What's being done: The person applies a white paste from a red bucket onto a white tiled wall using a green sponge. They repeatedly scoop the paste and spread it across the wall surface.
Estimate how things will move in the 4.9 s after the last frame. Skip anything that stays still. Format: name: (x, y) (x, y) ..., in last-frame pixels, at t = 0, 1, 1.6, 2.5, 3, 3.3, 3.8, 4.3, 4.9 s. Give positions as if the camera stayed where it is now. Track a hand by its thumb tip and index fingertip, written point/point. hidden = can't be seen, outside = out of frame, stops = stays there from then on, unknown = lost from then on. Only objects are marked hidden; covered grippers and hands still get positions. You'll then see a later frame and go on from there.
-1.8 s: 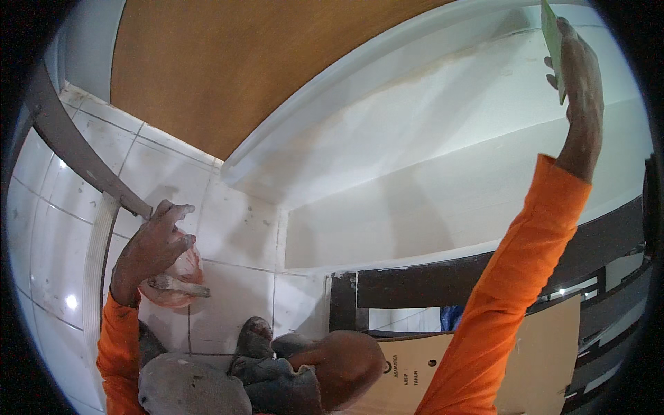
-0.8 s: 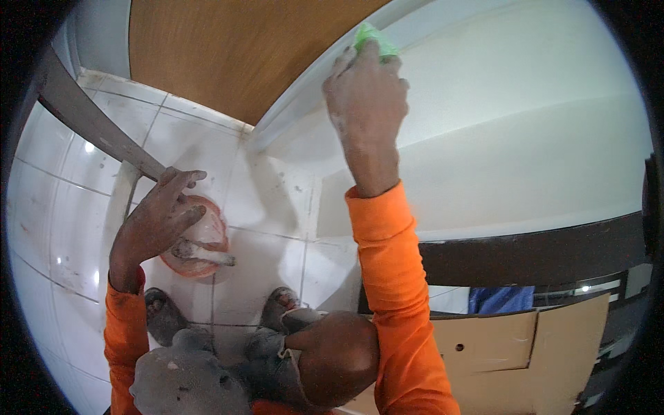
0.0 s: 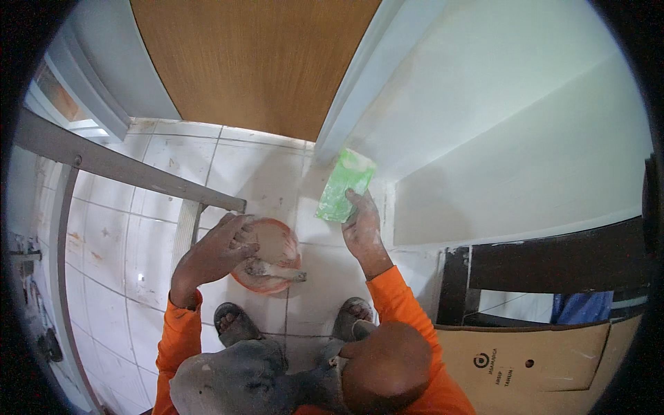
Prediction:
green plastic spreader: (345, 186) (319, 233) (292, 234) (362, 227) (306, 231) (284, 230) (300, 192) (347, 184) (345, 184)
left hand: (255, 247)/(252, 219) (280, 274)/(285, 255) (232, 260)/(229, 257) (241, 246)/(231, 229) (245, 242)/(229, 235) (231, 266)/(224, 257) (225, 262)/(222, 256) (305, 209)/(301, 196) (299, 161)/(295, 144)
right hand: (352, 191)/(352, 179) (319, 243)/(313, 227) (309, 233)/(287, 224) (373, 226)/(347, 218) (324, 244)/(310, 216) (298, 230)/(276, 222) (308, 205)/(296, 181) (348, 194)/(343, 191) (340, 182)/(347, 181)

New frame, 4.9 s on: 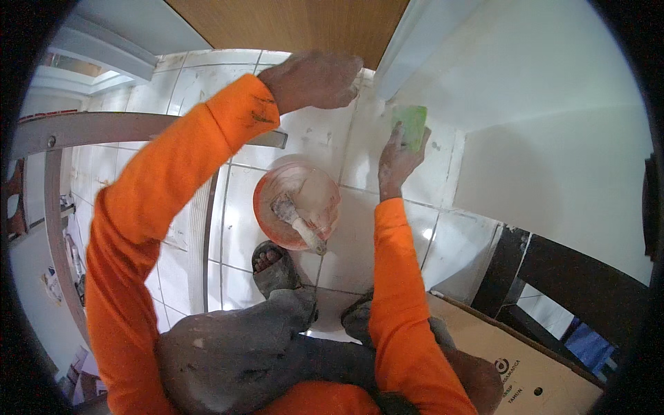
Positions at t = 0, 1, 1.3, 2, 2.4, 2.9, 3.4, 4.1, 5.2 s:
green plastic spreader: (409, 127) (408, 105) (409, 103) (411, 100) (412, 98) (418, 94) (423, 90) (428, 88) (433, 84)
left hand: (352, 93)/(347, 72) (282, 118)/(284, 107) stops
right hand: (403, 124)/(411, 123) (398, 106)/(412, 102) (398, 105)/(411, 101) (398, 103)/(418, 99) (402, 102)/(417, 98) (405, 98)/(423, 93) (406, 92)/(428, 89) (411, 92)/(434, 89) (416, 88)/(439, 83)

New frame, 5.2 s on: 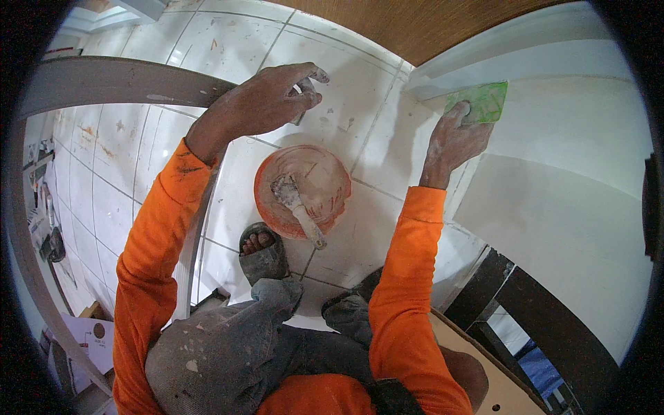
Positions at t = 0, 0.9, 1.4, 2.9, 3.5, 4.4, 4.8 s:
green plastic spreader: (477, 104) (489, 103) (495, 102) (541, 101) (555, 101) (590, 104) (609, 107)
right hand: (460, 102)/(482, 104) (478, 102)/(488, 102) (485, 103)/(495, 101) (527, 99)/(544, 95) (541, 98)/(555, 95) (581, 96)/(588, 99) (599, 97)/(606, 102)

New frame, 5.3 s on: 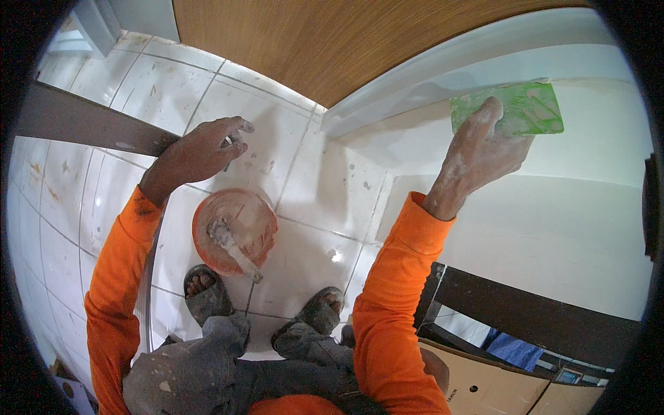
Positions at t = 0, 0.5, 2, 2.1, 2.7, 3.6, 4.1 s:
green plastic spreader: (507, 110) (522, 108) (539, 105) (539, 105) (559, 172) (343, 183) (320, 190)
left hand: (240, 146)/(247, 131) (242, 145)/(244, 132) (242, 146)/(245, 133) (241, 146)/(244, 133) (241, 147)/(245, 133) (325, 152)/(317, 135) (294, 146)/(291, 148)
right hand: (497, 103)/(507, 104) (511, 102)/(515, 103) (533, 100)/(537, 100) (533, 101)/(537, 100) (557, 160)/(559, 158) (344, 196)/(333, 180) (325, 201)/(316, 186)

